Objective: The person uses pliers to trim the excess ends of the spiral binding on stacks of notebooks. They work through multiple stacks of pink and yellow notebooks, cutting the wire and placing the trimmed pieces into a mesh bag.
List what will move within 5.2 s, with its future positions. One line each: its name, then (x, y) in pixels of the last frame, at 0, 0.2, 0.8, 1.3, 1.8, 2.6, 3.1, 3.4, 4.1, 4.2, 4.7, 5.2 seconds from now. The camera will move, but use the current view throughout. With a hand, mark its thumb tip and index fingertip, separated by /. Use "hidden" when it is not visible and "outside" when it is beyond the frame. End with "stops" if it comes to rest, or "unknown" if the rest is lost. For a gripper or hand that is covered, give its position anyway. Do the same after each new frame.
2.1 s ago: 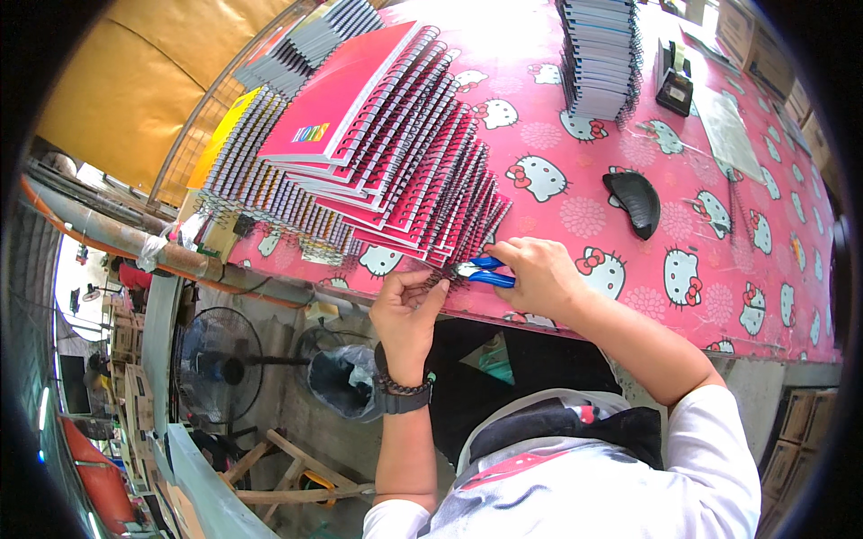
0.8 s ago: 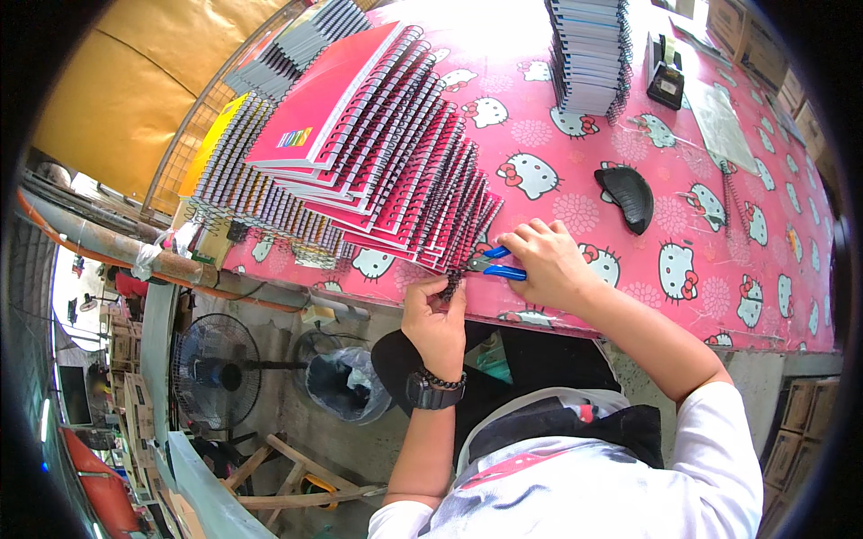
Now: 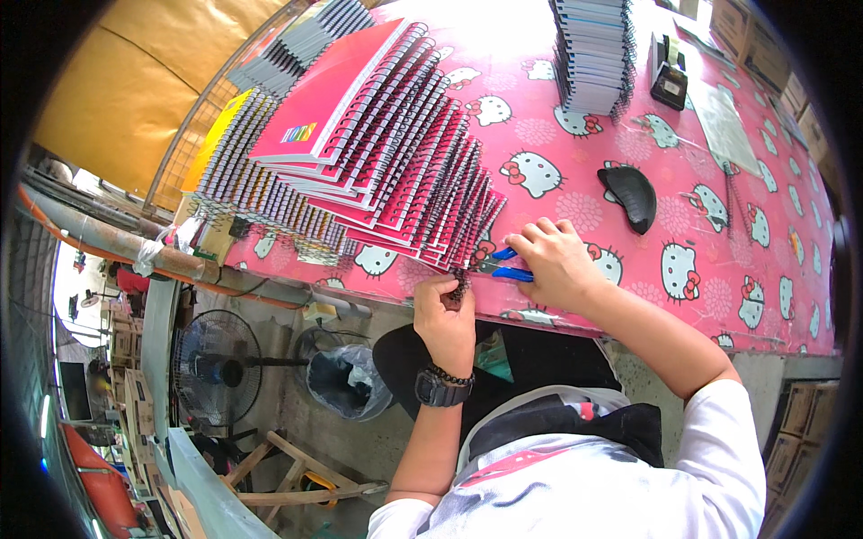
blue-handled cutting pliers: (500, 265) (500, 268) (552, 243) (523, 265) (487, 276) (493, 274) (502, 266) (490, 265) (562, 240) stops
bunch of black spiral wire trimmings: (457, 287) (461, 289) (249, 388) hidden hidden hidden hidden hidden hidden hidden hidden hidden
bunch of black spiral wire trimmings: hidden hidden (463, 278) (463, 278) (446, 284) (444, 284) (448, 280) (448, 284) (279, 385) hidden hidden hidden
left hand: (466, 285)/(451, 283) (471, 286)/(456, 282) (260, 371)/(247, 382) (389, 315)/(372, 304) (454, 285)/(444, 277) (453, 282)/(441, 277) (455, 282)/(442, 277) (460, 282)/(446, 279) (287, 379)/(277, 382) (282, 394)/(268, 395) (533, 437)/(537, 422) (560, 416)/(567, 410)
right hand: (526, 282)/(516, 245) (521, 285)/(520, 257) (561, 255)/(556, 227) (538, 278)/(528, 247) (500, 290)/(503, 259) (509, 293)/(509, 256) (519, 282)/(520, 254) (512, 278)/(513, 253) (557, 347)/(542, 315) (570, 408)/(554, 392) (607, 436)/(590, 422) (623, 425)/(619, 413)

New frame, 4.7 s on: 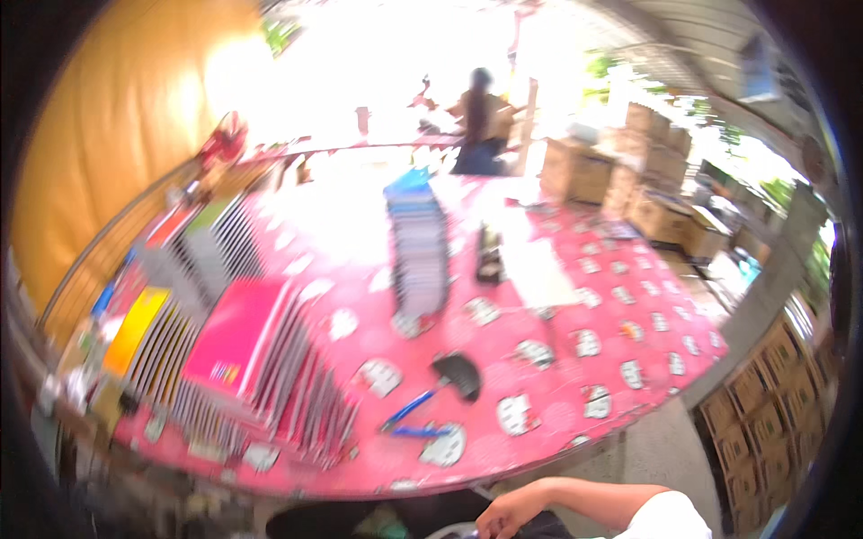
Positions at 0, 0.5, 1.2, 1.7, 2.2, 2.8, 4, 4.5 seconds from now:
blue-handled cutting pliers: (411, 420) (411, 420) (411, 420) (411, 420) (411, 420) (404, 413) (329, 385) (294, 391)
left hand: outside outside/(458, 535) (505, 528)/(514, 521) (488, 505)/(494, 504) outside (344, 457)/(278, 428) (231, 295)/(170, 224) (276, 334)/(221, 248)
right hand: outside/(486, 536) (519, 527)/(511, 521) (531, 508)/(525, 502) (507, 431)/(507, 419) (481, 404)/(487, 376) (429, 429)/(405, 394) (346, 419)/(321, 356) (315, 420)/(296, 368)

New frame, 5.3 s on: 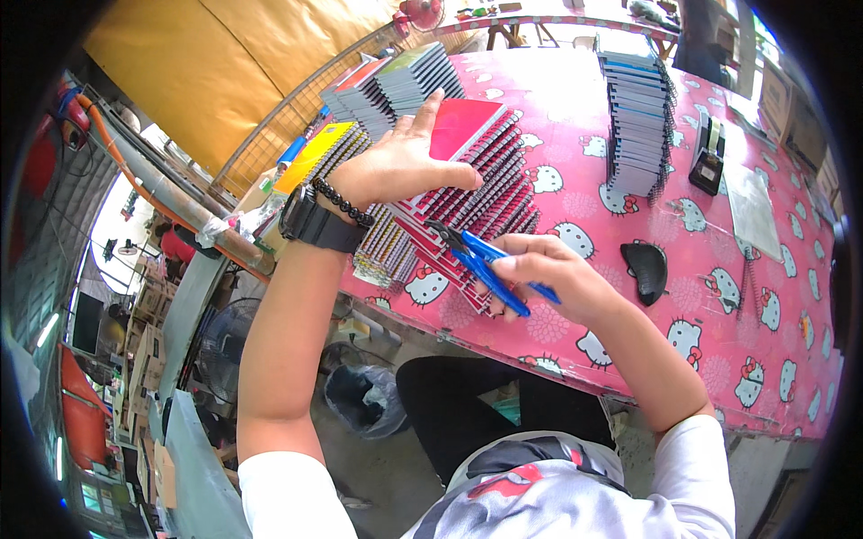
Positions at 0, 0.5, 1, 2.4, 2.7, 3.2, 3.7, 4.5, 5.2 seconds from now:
blue-handled cutting pliers: (485, 260) (484, 268) (490, 280) (494, 265) (489, 271) (494, 272) (489, 280) (537, 344) (525, 351)
right hand: (499, 278)/(475, 264) (490, 306)/(481, 254) (495, 304)/(491, 254) (502, 300)/(506, 243) (506, 299)/(491, 267) (506, 296)/(500, 275) (506, 308)/(504, 255) (532, 317)/(514, 303) (405, 161)/(404, 152)

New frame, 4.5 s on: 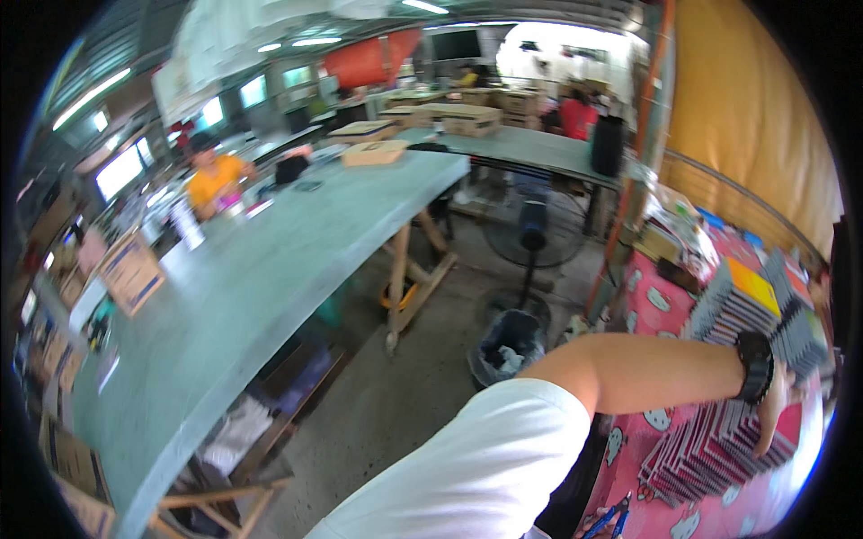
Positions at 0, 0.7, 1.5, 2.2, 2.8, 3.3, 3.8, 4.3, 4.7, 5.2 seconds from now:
blue-handled cutting pliers: (610, 519) (582, 504) (669, 520) (684, 498) (672, 504) (675, 496) (677, 502) (677, 500) (676, 497) (666, 505)
left hand: (753, 460)/(796, 388) (751, 431)/(791, 372) (767, 462)/(802, 395) (769, 463)/(802, 399) (771, 467)/(797, 406) (768, 468)/(787, 413) (766, 467)/(783, 415) (768, 465)/(782, 417) (767, 468)/(785, 417) (768, 464)/(787, 411)
right hand: (635, 510)/(641, 490) (744, 355)/(747, 348) (643, 531)/(685, 513) (686, 516)/(680, 489) (675, 516)/(669, 488) (653, 504)/(689, 492) (649, 508)/(690, 495) (651, 505)/(691, 496) (653, 501)/(691, 492) (670, 517)/(662, 494)

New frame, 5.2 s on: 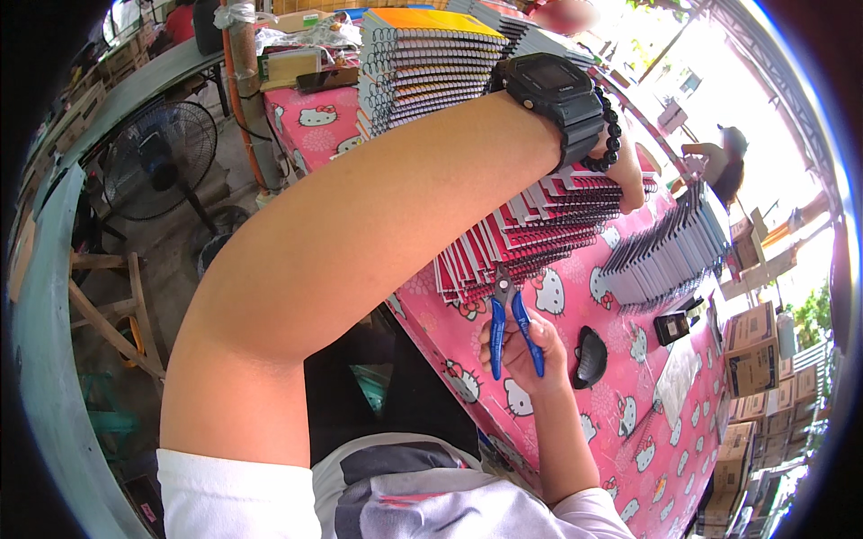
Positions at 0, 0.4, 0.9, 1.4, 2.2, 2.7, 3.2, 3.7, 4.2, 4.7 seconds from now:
blue-handled cutting pliers: (510, 321) (506, 308) (505, 317) (498, 307) (487, 303) (481, 301) (485, 303) (475, 317) (489, 313) (501, 310)
left hand: (618, 214)/(590, 139) (617, 206)/(599, 124) (620, 222)/(596, 145) (622, 217)/(599, 136) (613, 179)/(603, 132) (635, 212)/(619, 128) (635, 217)/(624, 129) (639, 222)/(620, 124) (648, 235)/(627, 135) (640, 223)/(625, 131)
right hand: (528, 331)/(493, 310) (485, 334)/(519, 290) (501, 341)/(498, 306) (482, 331)/(513, 289) (472, 328)/(511, 287) (474, 330)/(482, 296) (475, 333)/(504, 296) (479, 327)/(462, 317) (476, 343)/(507, 305) (488, 342)/(523, 305)

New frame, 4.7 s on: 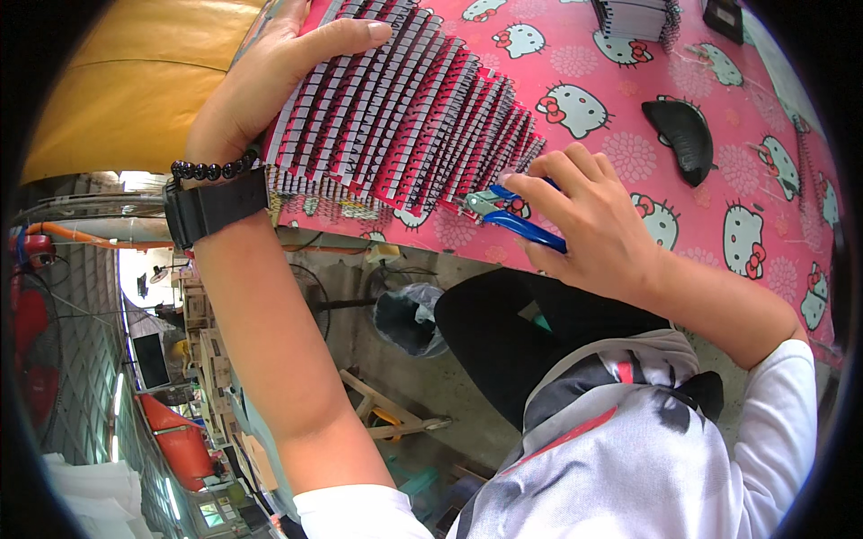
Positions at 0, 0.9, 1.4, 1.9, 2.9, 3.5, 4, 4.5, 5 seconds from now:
blue-handled cutting pliers: (506, 209) (520, 206) (527, 214) (517, 208) (520, 218) (517, 230) (518, 218) (521, 224) (532, 228)
left hand: (415, 15)/outside (405, 12)/outside (414, 16)/outside (393, 18)/outside (395, 15)/outside (393, 17)/outside (394, 19)/outside (421, 17)/outside (420, 16)/outside
right hand: (532, 242)/(514, 186) (551, 229)/(524, 184) (546, 232)/(525, 210) (542, 229)/(520, 184) (539, 247)/(525, 210) (523, 227)/(520, 230) (541, 245)/(526, 202) (550, 250)/(530, 203) (539, 239)/(532, 230)

